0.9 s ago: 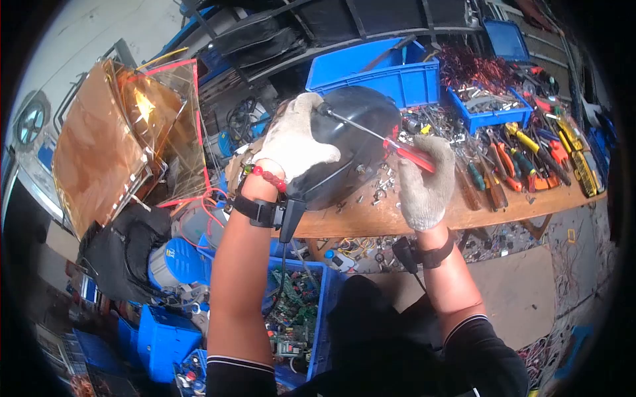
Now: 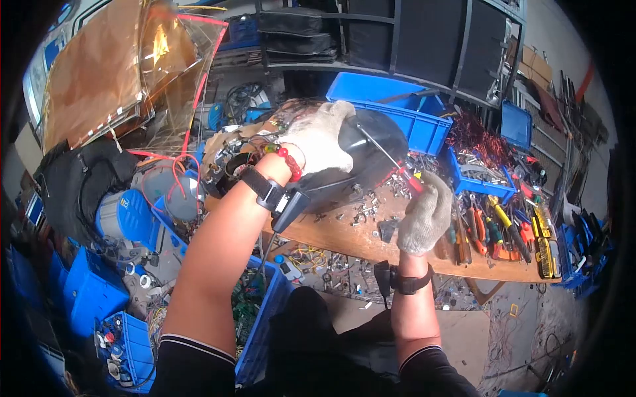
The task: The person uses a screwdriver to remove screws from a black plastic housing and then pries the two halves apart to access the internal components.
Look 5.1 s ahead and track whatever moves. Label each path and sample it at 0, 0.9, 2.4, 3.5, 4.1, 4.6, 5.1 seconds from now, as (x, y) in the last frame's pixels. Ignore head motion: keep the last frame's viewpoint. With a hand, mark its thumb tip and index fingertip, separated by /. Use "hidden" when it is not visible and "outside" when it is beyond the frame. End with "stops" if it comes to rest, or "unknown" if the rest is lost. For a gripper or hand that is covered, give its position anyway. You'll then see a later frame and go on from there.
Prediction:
red-handled screwdriver: (396, 165) (395, 169) (395, 173) (399, 184) (399, 184) (410, 183) (412, 181)
black plastic housing: (348, 159) (349, 158) (355, 159) (361, 162) (363, 165) stops
left hand: (346, 161)/(345, 115) (345, 162)/(346, 115) (346, 162)/(350, 116) (349, 169)/(355, 122) (349, 171)/(353, 118) (351, 168)/(357, 127) (354, 173)/(360, 131)
right hand: (414, 189)/(429, 175) (419, 192)/(423, 179) (419, 195)/(414, 185) (407, 208)/(425, 196) (409, 211)/(420, 197) (425, 212)/(434, 197) (434, 207)/(432, 193)

